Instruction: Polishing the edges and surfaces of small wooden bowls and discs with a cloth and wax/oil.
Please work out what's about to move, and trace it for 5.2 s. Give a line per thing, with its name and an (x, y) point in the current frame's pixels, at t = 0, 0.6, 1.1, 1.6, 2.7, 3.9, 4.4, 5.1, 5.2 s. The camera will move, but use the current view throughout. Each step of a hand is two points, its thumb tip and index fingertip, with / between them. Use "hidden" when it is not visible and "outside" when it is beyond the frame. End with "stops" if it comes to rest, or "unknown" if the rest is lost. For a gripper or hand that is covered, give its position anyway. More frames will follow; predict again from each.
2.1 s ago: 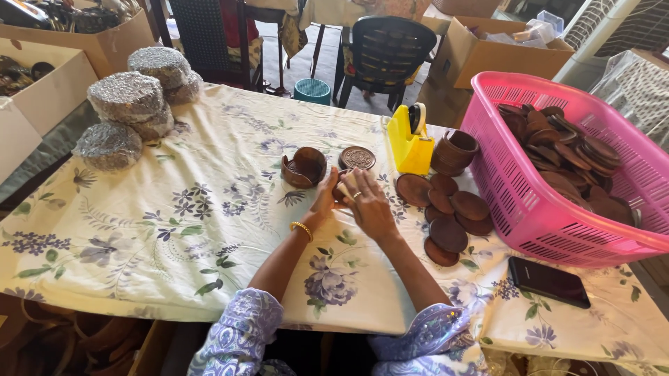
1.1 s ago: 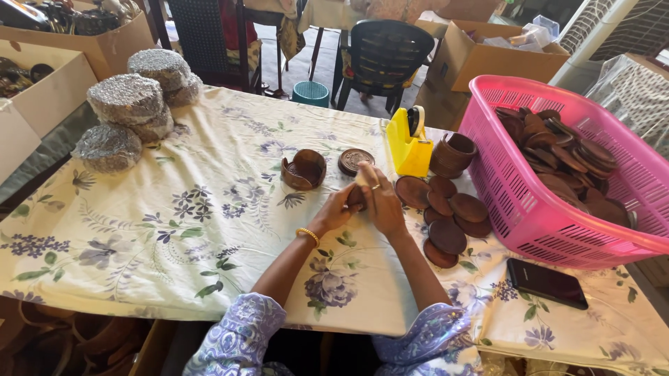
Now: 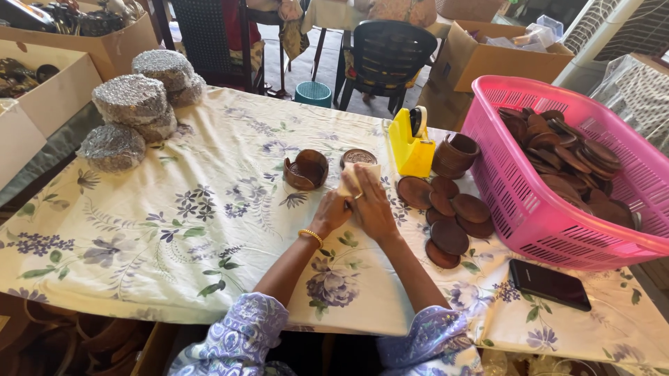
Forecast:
small beige polishing cloth: (358, 178) (361, 180) (359, 181) (367, 184) (369, 181) (360, 193) (354, 185) (374, 182) (370, 181)
left hand: (350, 204)/(351, 203) (354, 205)/(355, 202) (352, 204)/(351, 204) (356, 208)/(359, 198) (363, 201)/(364, 194) (358, 211)/(365, 207) (349, 206)/(349, 211) (347, 174)/(346, 197) (352, 177)/(347, 200)
right hand: (349, 199)/(343, 173) (351, 194)/(344, 174) (355, 193)/(354, 172) (370, 186)/(366, 172) (371, 187)/(369, 172) (366, 190)/(363, 192) (351, 194)/(344, 173) (375, 186)/(371, 183) (376, 182)/(374, 187)

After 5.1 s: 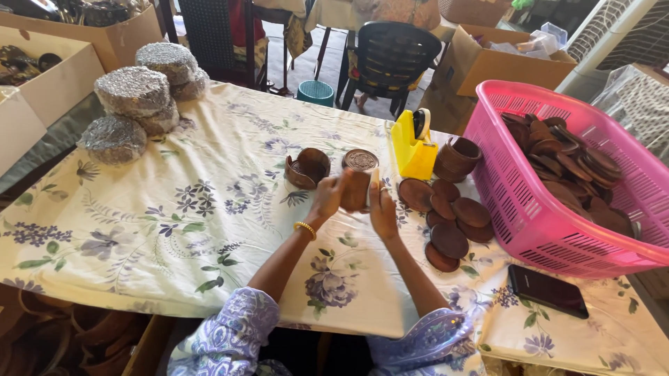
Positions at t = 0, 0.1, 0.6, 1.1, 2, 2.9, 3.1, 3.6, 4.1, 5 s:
carved dark wooden coaster: (355, 191) (360, 206) (352, 179) (362, 186) (350, 189) (354, 186) (364, 195) (335, 180) (338, 179) (347, 185)
small beige polishing cloth: (375, 182) (371, 180) (370, 189) (384, 180) (363, 177) (368, 178) (370, 177) (355, 183) (357, 180) (363, 187)
left hand: (349, 172)/(346, 196) (354, 175)/(348, 198) (342, 168)/(345, 184) (359, 181)/(357, 191) (349, 180)/(354, 185) (361, 187)/(368, 195) (365, 184)/(377, 209) (334, 172)/(344, 183) (336, 171)/(344, 185) (342, 171)/(344, 188)
right hand: (376, 185)/(372, 182) (377, 182)/(375, 186) (367, 186)/(363, 189) (382, 181)/(382, 178) (368, 182)/(362, 174) (366, 186)/(371, 168) (378, 183)/(370, 174) (348, 194)/(355, 174) (364, 187)/(357, 175) (355, 195)/(365, 177)

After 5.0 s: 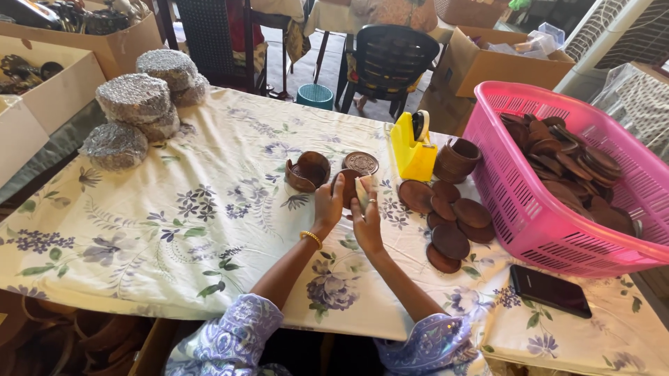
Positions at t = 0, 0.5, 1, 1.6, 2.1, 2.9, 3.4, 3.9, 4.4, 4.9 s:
carved dark wooden coaster: (347, 188) (363, 207) (368, 203) (366, 199) (356, 192) (342, 178) (358, 184) (351, 183) (297, 161) (309, 169)
small beige polishing cloth: (363, 190) (367, 188) (376, 189) (374, 189) (371, 184) (362, 178) (352, 185) (356, 183) (379, 189) (373, 198)
left hand: (342, 175)/(345, 191) (356, 187)/(365, 193) (364, 190)/(370, 203) (362, 189)/(365, 198) (363, 189)/(365, 191) (320, 167)/(343, 173) (333, 175)/(352, 187) (342, 175)/(352, 179) (296, 159)/(280, 146) (304, 161)/(294, 146)
right hand: (355, 198)/(364, 180) (378, 197)/(366, 193) (395, 177)/(377, 186) (386, 186)/(373, 188) (375, 187)/(373, 177) (368, 190)/(370, 172) (351, 198)/(352, 191) (360, 196)/(354, 185) (381, 193)/(381, 183) (374, 202)/(374, 191)

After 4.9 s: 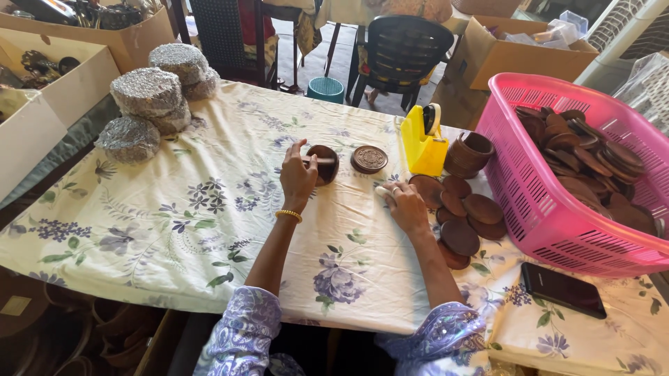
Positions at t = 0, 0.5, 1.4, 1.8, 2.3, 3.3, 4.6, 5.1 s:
carved dark wooden coaster: (369, 158) (369, 158) (363, 185) (361, 187) (355, 211) (386, 173) (393, 158) (393, 158)
carved dark wooden coaster: hidden hidden (364, 158) (364, 158) (361, 181) (356, 178) stops
small beige polishing cloth: (384, 192) (385, 193) (400, 184) (396, 183) (398, 181) (398, 180) (379, 165) (374, 169)
left hand: (314, 154)/(304, 139) (323, 153)/(326, 149) (363, 173)/(363, 157) (382, 188)/(368, 163) (372, 180)/(357, 159) (347, 165)/(351, 165) (359, 187)/(353, 169) (359, 186)/(350, 173)
right hand: (385, 196)/(384, 184) (383, 198)/(384, 186) (397, 181)/(402, 175) (394, 185)/(398, 178) (395, 183)/(400, 175) (376, 194)/(394, 177) (385, 181)/(391, 151) (370, 176)/(372, 154)

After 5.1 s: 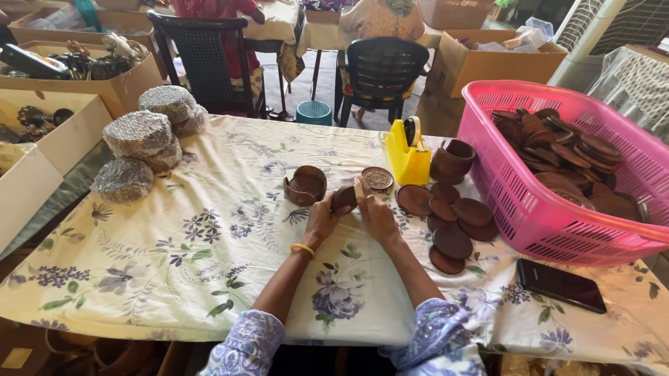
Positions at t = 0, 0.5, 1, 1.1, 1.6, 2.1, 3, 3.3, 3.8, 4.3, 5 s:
carved dark wooden coaster: (345, 198) (341, 201) (339, 203) (341, 199) (334, 206) (342, 203) (336, 200) (342, 206) (343, 197) (341, 199) (330, 204)
small beige polishing cloth: (362, 187) (352, 188) (340, 190) (355, 189) (337, 197) (358, 198) (355, 194) (345, 195) (361, 187) (357, 189) (335, 193)
right hand: (358, 194)/(359, 173) (362, 198)/(339, 185) (349, 201)/(333, 187) (357, 197)/(345, 182) (353, 201)/(342, 187) (356, 202)/(357, 187) (356, 196)/(356, 186) (355, 196)/(351, 183) (363, 193)/(357, 182) (360, 196)/(355, 179) (345, 201)/(330, 191)

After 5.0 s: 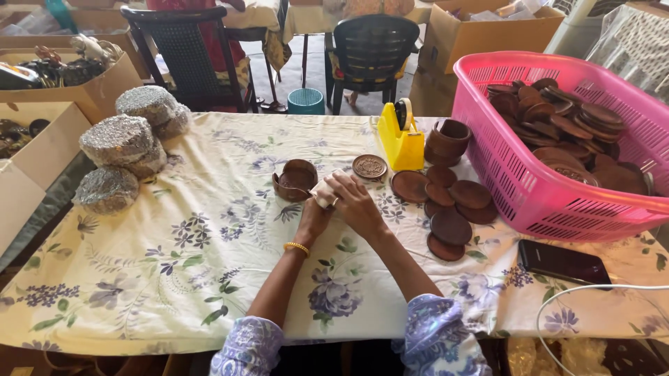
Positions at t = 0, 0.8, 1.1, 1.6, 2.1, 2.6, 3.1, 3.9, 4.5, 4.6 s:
carved dark wooden coaster: (325, 201) (332, 201) (336, 194) (333, 202) (337, 197) (343, 197) (344, 200) (349, 203) (322, 182) (320, 182)
small beige polishing cloth: (327, 190) (331, 188) (350, 183) (343, 174) (342, 175) (356, 179) (350, 183) (348, 182) (344, 178) (339, 186)
left hand: (335, 205)/(333, 201) (344, 203)/(338, 202) (330, 190)/(334, 188) (306, 183)/(340, 179) (305, 182)/(341, 178) (311, 182)/(342, 182) (316, 184)/(344, 184) (329, 188)/(347, 196) (293, 182)/(317, 171) (296, 180)/(320, 172)
right hand: (338, 197)/(322, 188) (347, 195)/(330, 182) (354, 190)/(350, 174) (334, 198)/(331, 176) (340, 193)/(332, 179) (354, 188)/(354, 178) (349, 188)/(345, 178) (355, 185)/(345, 174) (350, 193)/(335, 180) (347, 201)/(328, 188)

